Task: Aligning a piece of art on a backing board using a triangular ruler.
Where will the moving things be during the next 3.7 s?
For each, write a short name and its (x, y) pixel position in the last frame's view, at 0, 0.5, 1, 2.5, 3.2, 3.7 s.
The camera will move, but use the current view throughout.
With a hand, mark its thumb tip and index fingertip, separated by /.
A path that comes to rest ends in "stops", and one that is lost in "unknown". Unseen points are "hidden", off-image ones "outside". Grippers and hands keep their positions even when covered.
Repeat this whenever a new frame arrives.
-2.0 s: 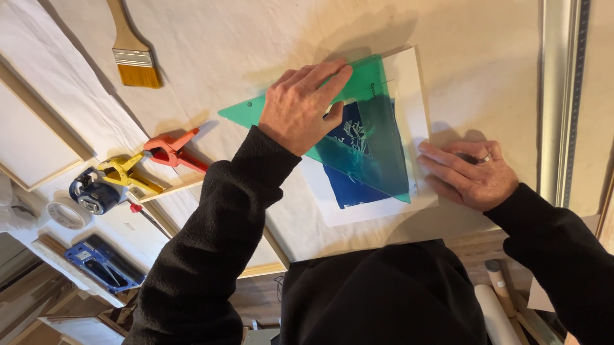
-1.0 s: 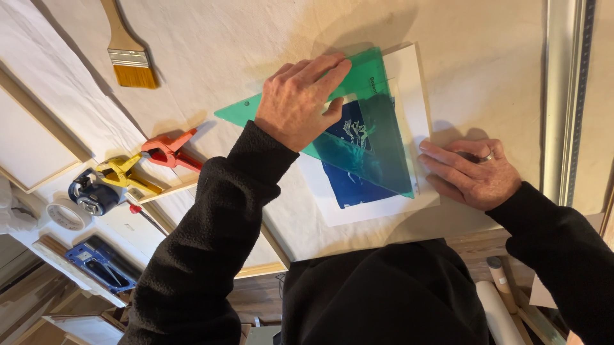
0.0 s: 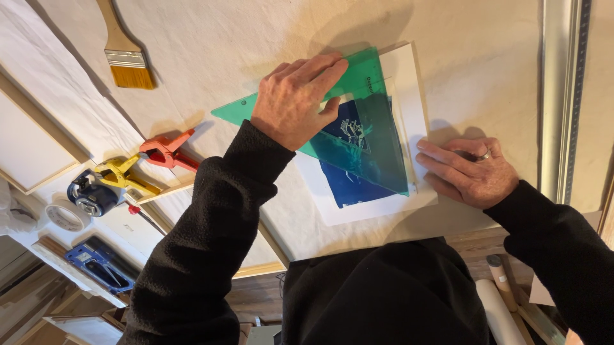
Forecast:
green transparent triangular ruler: (334, 118) (339, 153) (360, 215) (354, 216) stops
left hand: (325, 89)/(340, 63) (332, 127)/(345, 99) (357, 200)/(366, 183) stops
right hand: (431, 169)/(422, 155) (428, 164)/(421, 149) (415, 160)/(410, 141) (414, 156)/(407, 142) stops

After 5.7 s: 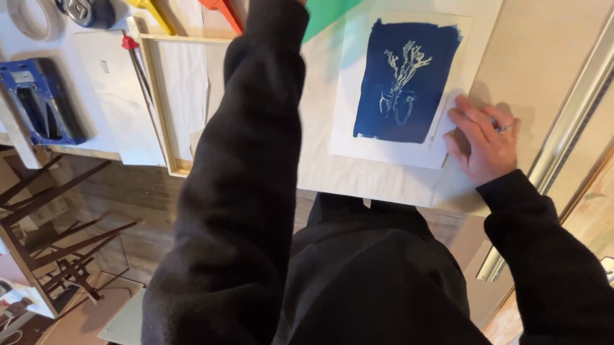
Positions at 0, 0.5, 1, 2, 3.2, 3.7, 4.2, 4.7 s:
right hand: (449, 134)/(453, 114) (451, 136)/(456, 114) (445, 129)/(446, 108) (449, 119)/(438, 105) stops

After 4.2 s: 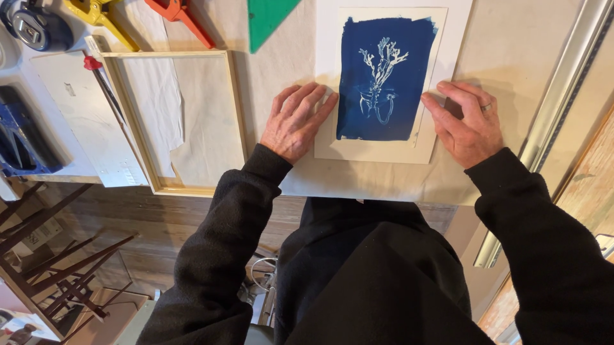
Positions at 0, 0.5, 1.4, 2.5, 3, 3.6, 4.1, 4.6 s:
green transparent triangular ruler: (268, 16) (268, 16) (268, 16) (268, 16) (268, 16) (268, 16) (268, 16) outside
left hand: (321, 115)/(334, 92) (321, 115)/(334, 92) (322, 116)/(334, 91) (322, 115)/(333, 91) (320, 114)/(332, 91) (320, 105)/(335, 92) (324, 94)/(331, 82) outside
right hand: (433, 113)/(423, 97) (432, 113)/(422, 98) (432, 113)/(422, 97) (432, 112)/(420, 97) (431, 112)/(420, 96) (430, 109)/(418, 95) (434, 107)/(418, 93) (444, 117)/(431, 100)

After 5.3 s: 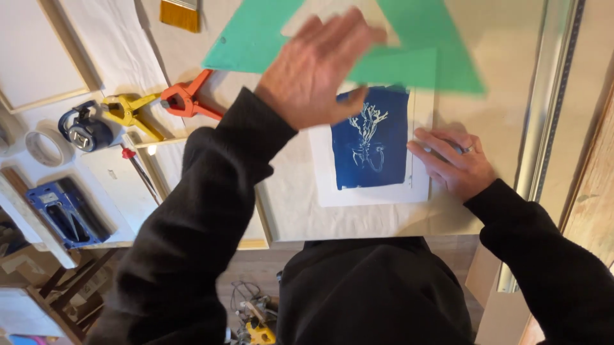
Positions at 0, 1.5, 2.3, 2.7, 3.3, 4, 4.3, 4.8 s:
green transparent triangular ruler: (345, 40) (375, 30) (371, 40) (370, 43) (367, 46) (367, 49) (368, 49) (386, 47)
left hand: (358, 73)/(374, 33) (332, 133)/(357, 112) (331, 136)/(357, 113) (330, 137)/(357, 113) (329, 138)/(356, 113) (329, 139)/(356, 114) (329, 138)/(356, 114) (341, 137)/(366, 117)
right hand: (427, 160)/(413, 142) (423, 163)/(407, 147) (421, 167)/(406, 149) stops

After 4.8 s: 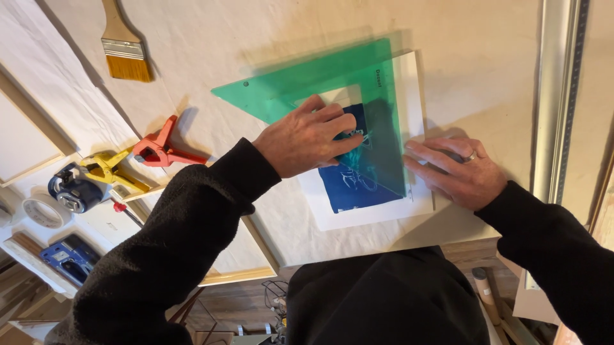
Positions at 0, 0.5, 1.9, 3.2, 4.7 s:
green transparent triangular ruler: (337, 107) (333, 108) (332, 106) (301, 115) (297, 116)
left hand: (335, 158)/(355, 135) (331, 159)/(353, 133) (330, 153)/(351, 133) (301, 164)/(317, 144) (298, 164)/(315, 143)

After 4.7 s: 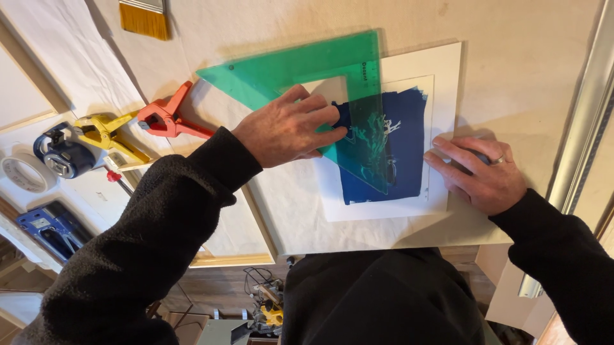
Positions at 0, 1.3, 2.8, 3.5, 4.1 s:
green transparent triangular ruler: (321, 98) (273, 110) (275, 109) (298, 180) (305, 204)
left hand: (315, 149)/(338, 128) (272, 154)/(289, 138) (275, 153)/(293, 135) (298, 206)/(312, 201) (307, 230)/(320, 224)
right hand: (444, 171)/(429, 155) (444, 160)/(429, 152) (443, 162)/(429, 155) (442, 160)/(427, 152) (452, 150)/(430, 142)

